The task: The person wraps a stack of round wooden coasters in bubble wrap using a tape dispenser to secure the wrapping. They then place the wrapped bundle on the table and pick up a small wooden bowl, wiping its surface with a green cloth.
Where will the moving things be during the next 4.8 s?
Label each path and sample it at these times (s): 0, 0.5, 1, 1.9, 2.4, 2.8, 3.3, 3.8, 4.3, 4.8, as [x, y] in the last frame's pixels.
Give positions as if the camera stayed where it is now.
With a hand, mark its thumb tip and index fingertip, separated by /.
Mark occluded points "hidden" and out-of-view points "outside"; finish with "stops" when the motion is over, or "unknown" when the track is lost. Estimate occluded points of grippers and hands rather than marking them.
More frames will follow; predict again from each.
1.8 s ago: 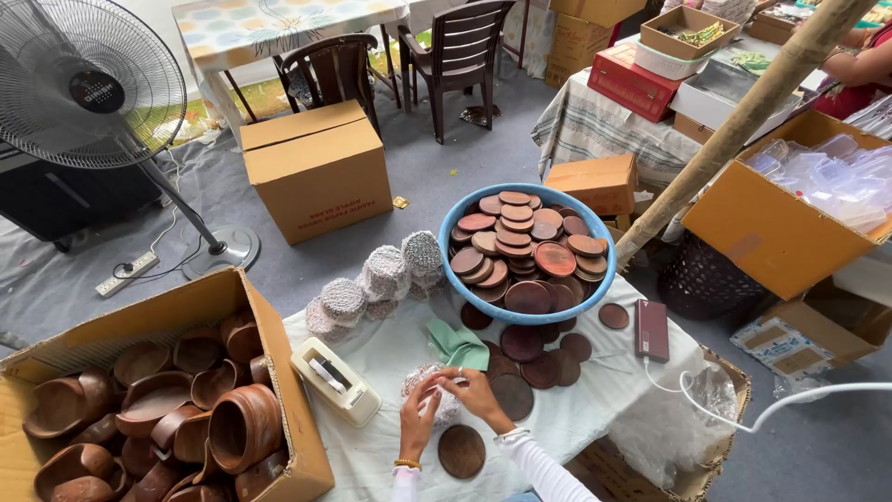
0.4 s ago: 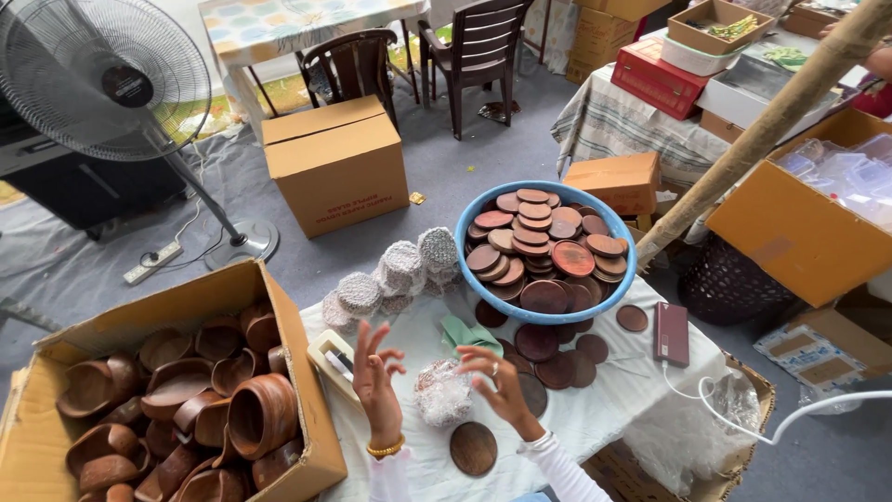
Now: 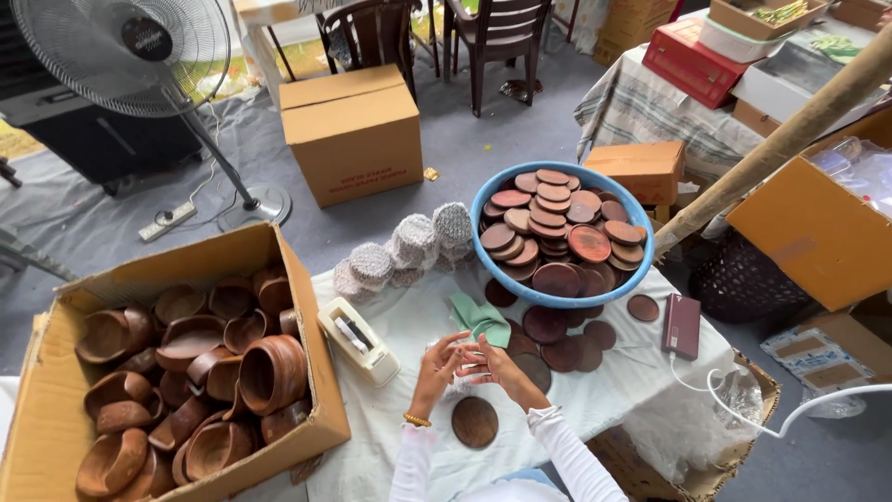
strip of clear tape: [468, 344] [456, 362] [462, 350] [457, 352] [467, 360] [463, 374] [471, 370] [469, 373] [477, 373] [479, 374]
left hand: [461, 351]/[466, 334] [455, 362]/[463, 356] [456, 363]/[459, 348] [455, 366]/[457, 350] [448, 362]/[453, 367] [465, 375]/[463, 373] [467, 380]/[470, 362] [468, 377]/[474, 372] stops
right hand: [487, 334]/[460, 348] [477, 357]/[465, 361] [465, 343]/[467, 344] [464, 355]/[467, 344] [468, 361]/[474, 347] [476, 360]/[460, 375] [482, 360]/[460, 383] [484, 363]/[468, 374] [486, 361]/[476, 370] [489, 367]/[483, 365]

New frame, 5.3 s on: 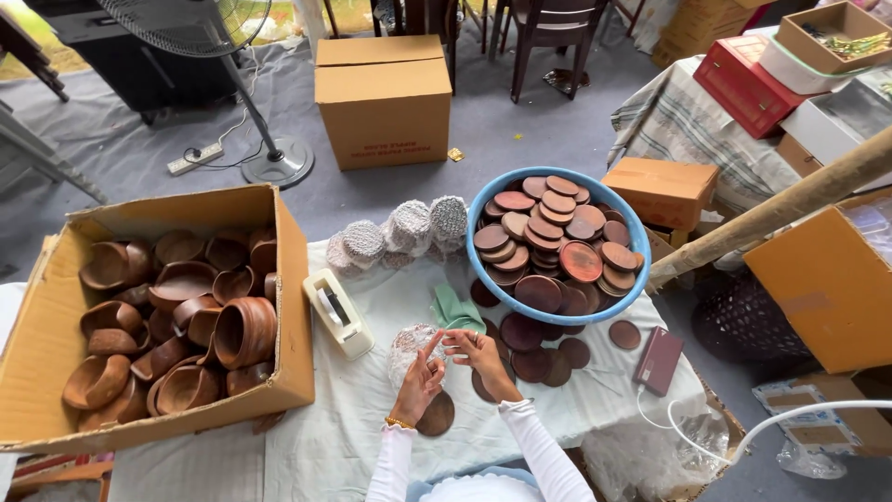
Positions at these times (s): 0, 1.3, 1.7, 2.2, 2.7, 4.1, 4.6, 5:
strip of clear tape: [443, 339] [434, 358] [432, 361] hidden hidden hidden hidden hidden
left hand: [419, 347]/[441, 332] [429, 354]/[431, 363] [433, 364]/[425, 367] [437, 376]/[430, 373] [435, 379]/[429, 373] [394, 358]/[418, 331] [410, 355]/[419, 343] [413, 354]/[418, 339]
right hand: [458, 334]/[448, 334] [448, 364]/[438, 354] [450, 380]/[438, 369] [427, 375]/[420, 351] [432, 378]/[426, 360] [443, 363]/[437, 350] [439, 360]/[435, 349] [430, 354]/[430, 328]

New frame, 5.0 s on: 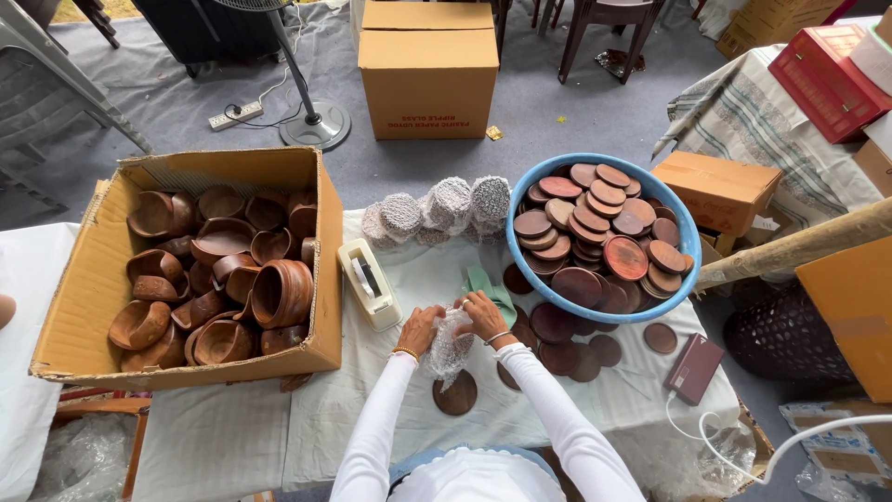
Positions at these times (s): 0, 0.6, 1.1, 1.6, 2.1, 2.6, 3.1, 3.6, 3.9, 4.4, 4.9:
left hand: [436, 332]/[443, 317] [439, 327]/[441, 305] [445, 332]/[449, 321] [449, 324]/[446, 312] [444, 322]/[447, 300] [424, 372]/[439, 323] [434, 347]/[444, 344] [450, 312]/[450, 307] [449, 361]/[448, 308] [446, 353]/[446, 340] [446, 347]/[445, 330]

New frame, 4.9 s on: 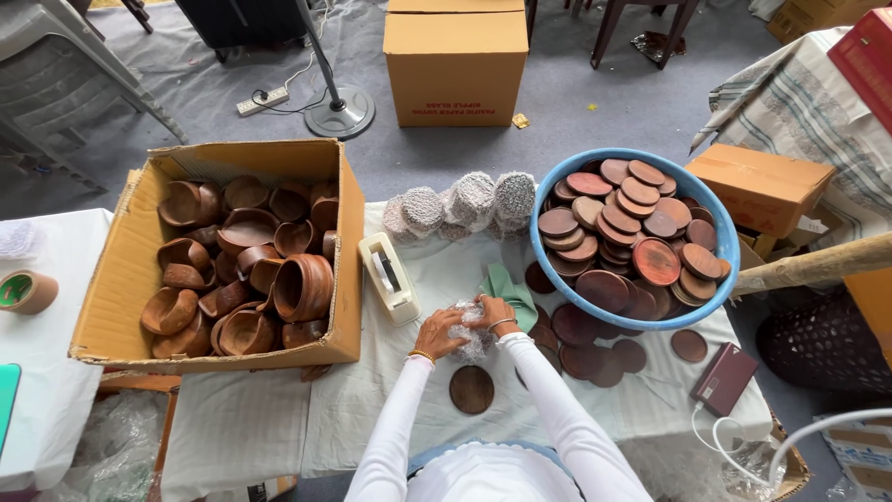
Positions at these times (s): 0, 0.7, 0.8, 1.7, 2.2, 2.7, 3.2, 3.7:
right hand: [467, 329]/[477, 300] [499, 334]/[493, 300] [496, 335]/[492, 303] [491, 337]/[500, 312] [483, 337]/[498, 303] [475, 328]/[491, 295] [475, 322]/[501, 300] [390, 312]/[431, 278]

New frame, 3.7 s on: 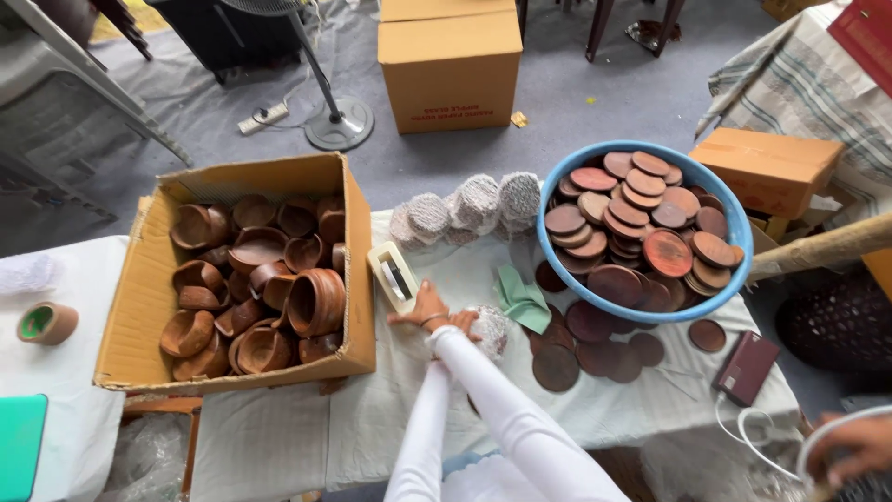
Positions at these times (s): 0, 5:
bubble wrap around a stack of wooden coasters: [484, 332] [462, 331]
left hand: [476, 335]/[473, 316] [410, 316]/[373, 281]
right hand: [391, 313]/[430, 278] [556, 435]/[559, 398]

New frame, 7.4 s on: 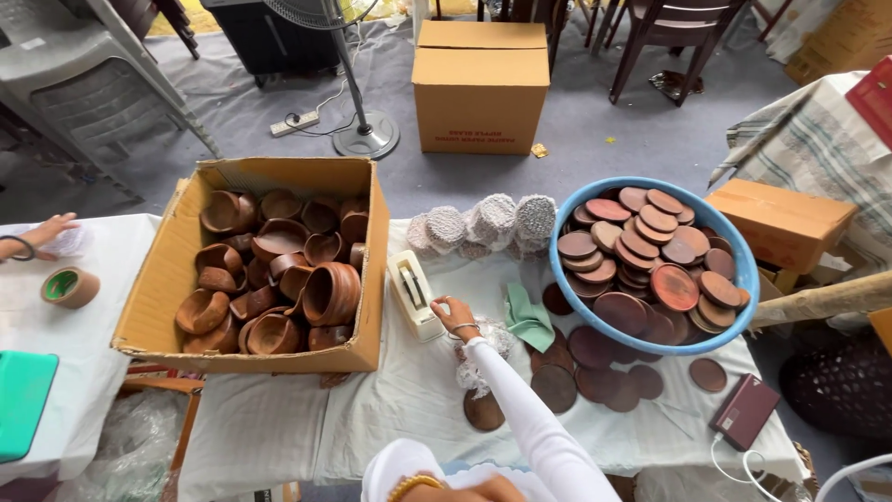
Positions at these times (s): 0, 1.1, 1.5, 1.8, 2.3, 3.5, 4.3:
bubble wrap around a stack of wooden coasters: [482, 354] [482, 354] [482, 354] [482, 354] [483, 344] [492, 336] [494, 331]
short piece of clear tape: hidden hidden [440, 330] [446, 329] [523, 302] [517, 309] [522, 292]
right hand: [431, 305]/[435, 301] [430, 318]/[435, 322] [439, 330]/[444, 337] [445, 328]/[451, 330] [515, 328]/[523, 296] [485, 353]/[520, 305] [481, 347]/[527, 288]

